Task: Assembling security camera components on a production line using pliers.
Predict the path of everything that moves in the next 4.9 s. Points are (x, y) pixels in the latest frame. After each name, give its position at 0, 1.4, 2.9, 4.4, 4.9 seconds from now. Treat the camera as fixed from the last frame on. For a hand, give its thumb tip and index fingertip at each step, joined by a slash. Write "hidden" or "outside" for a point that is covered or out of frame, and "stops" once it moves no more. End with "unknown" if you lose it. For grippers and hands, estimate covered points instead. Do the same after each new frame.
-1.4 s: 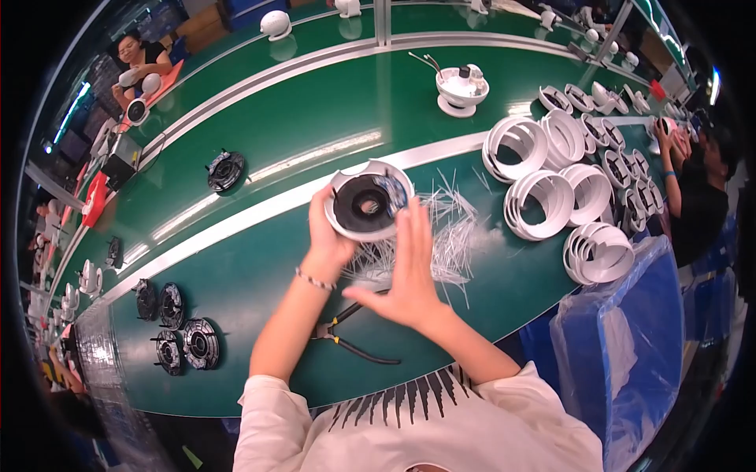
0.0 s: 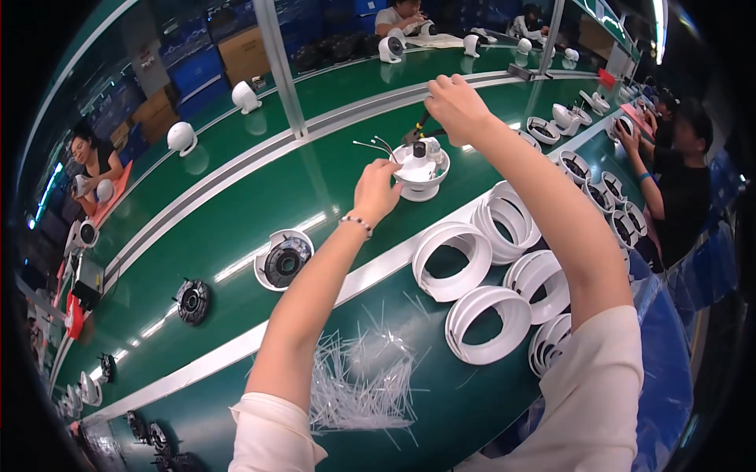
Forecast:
black and yellow cutting pliers: (419, 127) (467, 166) (389, 421) outside outside
black disc with circuit board: (193, 301) (193, 301) (285, 247) (281, 347) (297, 343)
white plastic ring: (488, 324) (488, 324) (488, 324) (500, 306) (512, 396)
left hand: (398, 183)/(398, 171) (443, 152)/(436, 152) (264, 247)/(255, 226) (233, 359)/(247, 347) (247, 370)/(229, 342)
right hand: (459, 124)/(448, 110) (494, 179)/(497, 159) (455, 392)/(445, 375) (520, 279)/(520, 269) (541, 373)/(545, 357)

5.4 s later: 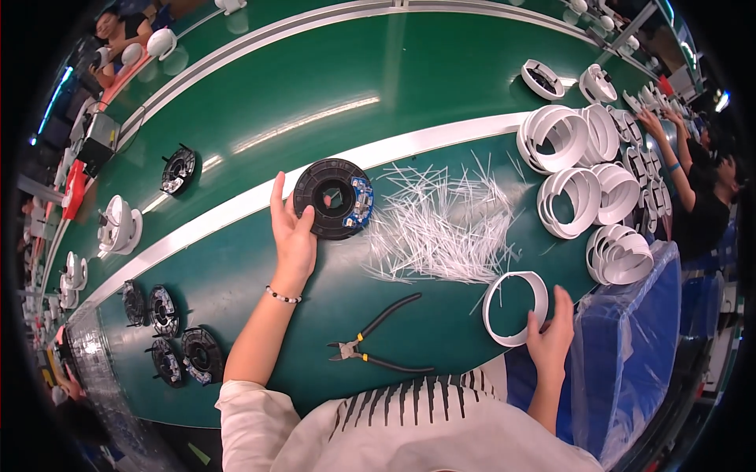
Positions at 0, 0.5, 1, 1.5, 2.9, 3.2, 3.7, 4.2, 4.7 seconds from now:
black disc with circuit board: (333, 199) (351, 200) (402, 263) (399, 269) (411, 254) (547, 221) (473, 87) (532, 100) (532, 100)
white plastic ring: (516, 308) (524, 290) (442, 272) (421, 273) (423, 260) (578, 225) (462, 89) (532, 102) (532, 102)
black disc with circuit board: (178, 171) (178, 171) (178, 171) (178, 171) (178, 171) (178, 171) (178, 171) (307, 104) (347, 127)
white plastic ring: (569, 203) (569, 203) (569, 203) (569, 203) (569, 203) (569, 203) (563, 200) (593, 194) (382, 310)
left hand: (312, 207)/(282, 172) (320, 209)/(284, 171) (343, 267)/(396, 229) (353, 244)/(395, 220) (371, 248)/(403, 223) (376, 170)/(407, 156) (382, 78)/(382, 86) (292, 98)/(274, 79) (323, 131)/(320, 119)
right hand: (536, 319)/(557, 285) (486, 328)/(557, 255) (387, 320)/(473, 206) (382, 320)/(477, 203) (374, 295)/(449, 203) (427, 261)/(511, 189) (582, 181)/(588, 177) (619, 184)/(623, 177) (419, 311)/(417, 272)

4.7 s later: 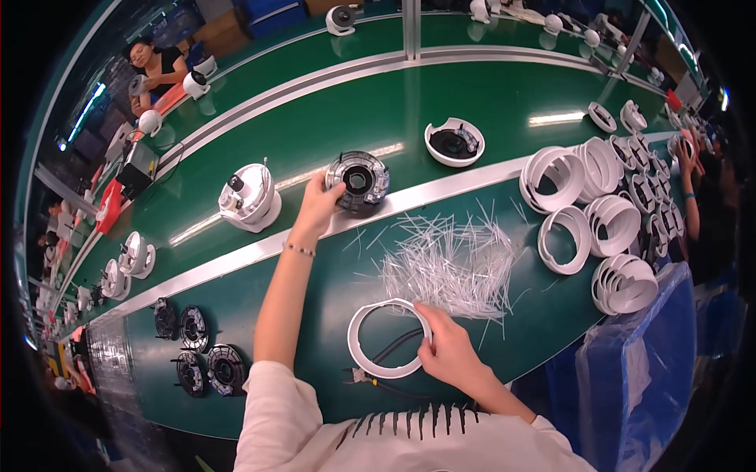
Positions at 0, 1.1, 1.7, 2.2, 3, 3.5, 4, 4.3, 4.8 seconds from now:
black and yellow cutting pliers: (374, 376) (374, 376) (374, 376) (374, 376) (374, 376) (388, 318) (413, 149) (421, 142) (428, 131)
black disc with circuit board: (358, 182) (411, 286) (372, 306) (361, 287) (401, 147) (395, 152) stops
white plastic ring: (390, 339) (410, 277) (380, 295) (369, 279) (402, 148) (395, 152) stops
left hand: (343, 183)/(340, 173) (358, 246)/(415, 233) (347, 233)/(406, 238) (346, 238)/(386, 230) (385, 135)/(385, 136) (347, 127)/(349, 117) (371, 133)/(371, 131) (379, 135)/(379, 132) (395, 126)/(397, 118)
right hand: (424, 340)/(421, 305) (393, 325)/(444, 226) (396, 324)/(411, 230) (374, 307)/(412, 231) (406, 408)/(373, 361) (411, 319)/(409, 291) (437, 167)/(440, 141) (444, 154)/(443, 139) (448, 139)/(454, 133)

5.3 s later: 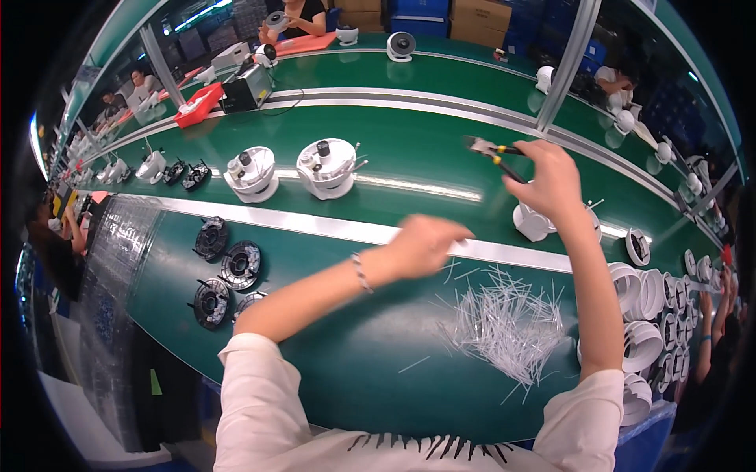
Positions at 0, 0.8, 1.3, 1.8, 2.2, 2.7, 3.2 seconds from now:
black and yellow cutting pliers: (499, 153) (408, 174) (414, 179) (430, 184) (468, 131) (380, 167) (385, 170)
left hand: (446, 238)/(467, 230) (369, 166)/(365, 164) (385, 164)/(383, 164) (409, 164)/(405, 164) (428, 254)/(440, 255) (321, 171)/(329, 161) (341, 170)/(341, 173)
right hand: (514, 176)/(520, 148) (419, 191)/(426, 173) (425, 196)/(433, 179) (444, 201)/(450, 187) (463, 154)/(479, 137) (401, 177)/(402, 161) (406, 185)/(409, 166)

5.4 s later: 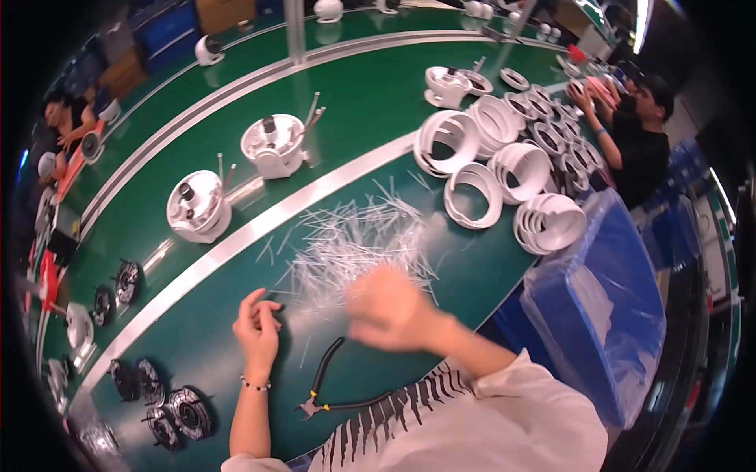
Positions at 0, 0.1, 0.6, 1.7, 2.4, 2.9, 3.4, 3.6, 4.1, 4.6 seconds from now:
black disc with circuit board: (126, 282) (126, 282) (126, 282) (161, 254) (259, 264) (290, 302) (287, 302) (285, 306) (304, 282) (256, 178)
white plastic ring: (472, 195) (472, 195) (482, 196) (307, 384) (299, 270) (281, 293) (281, 300) (279, 304) (302, 280) (257, 179)
left hand: (267, 301)/(266, 287) (268, 307)/(268, 295) (276, 301)/(278, 291) (155, 255)/(139, 233) (248, 269)/(234, 261) (247, 275)/(293, 263) (236, 273)/(293, 261) (227, 277)/(292, 264) (271, 279)/(299, 252) (228, 175)/(248, 169)
right hand: (365, 333)/(360, 312) (441, 227)/(447, 208) (487, 215)/(496, 208) (323, 417)/(290, 383) (307, 322)/(326, 223) (297, 337)/(308, 235) (297, 345)/(297, 247) (304, 348)/(289, 248) (301, 328)/(337, 235) (475, 236)/(481, 219)

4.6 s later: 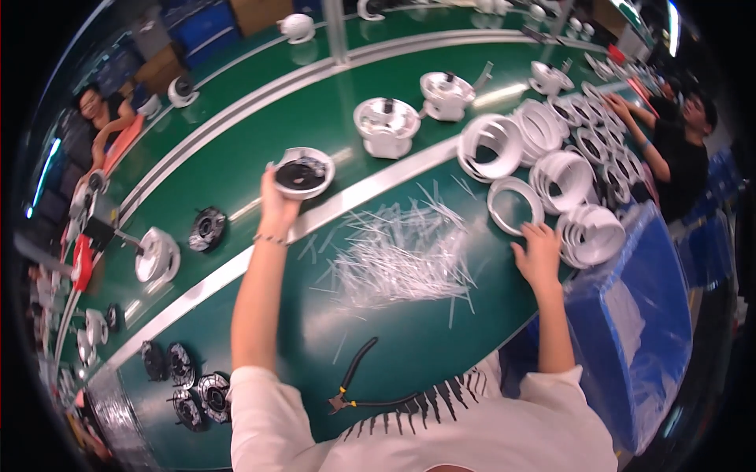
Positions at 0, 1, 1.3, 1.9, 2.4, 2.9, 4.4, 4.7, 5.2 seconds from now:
black and yellow cutting pliers: (348, 398) (348, 398) (348, 398) (348, 398) (348, 398) (348, 398) (348, 398) (349, 399) (393, 257)
black disc with circuit board: (301, 173) (424, 103) stops
white plastic ring: (302, 175) (425, 104) stops
black disc with circuit board: (207, 229) (242, 219) (248, 226) (324, 278) (331, 284) (328, 294) (286, 160) (301, 155) (301, 155)
white plastic ring: (515, 205) (330, 363) (321, 362) (330, 277) (331, 283) (328, 294) (286, 161) (302, 156) (302, 156)
white camera body with lens and wires: (156, 256) (156, 256) (156, 256) (156, 256) (156, 256) (156, 256) (156, 256) (231, 179) (246, 227)
left hand: (273, 167)/(294, 161) (230, 212)/(223, 204) (241, 230)/(238, 222) (290, 264)/(336, 248) (294, 260)/(339, 252) (282, 267)/(335, 257) (270, 169)/(279, 164) (258, 177)/(268, 179) (278, 241)/(268, 208)
right hand: (515, 245)/(522, 228) (353, 405)/(314, 359) (355, 392)/(310, 337) (332, 321)/(370, 229) (336, 330)/(353, 239) (337, 337)/(338, 252) (386, 403)/(341, 368) (387, 402)/(350, 377) (419, 291)/(393, 269)

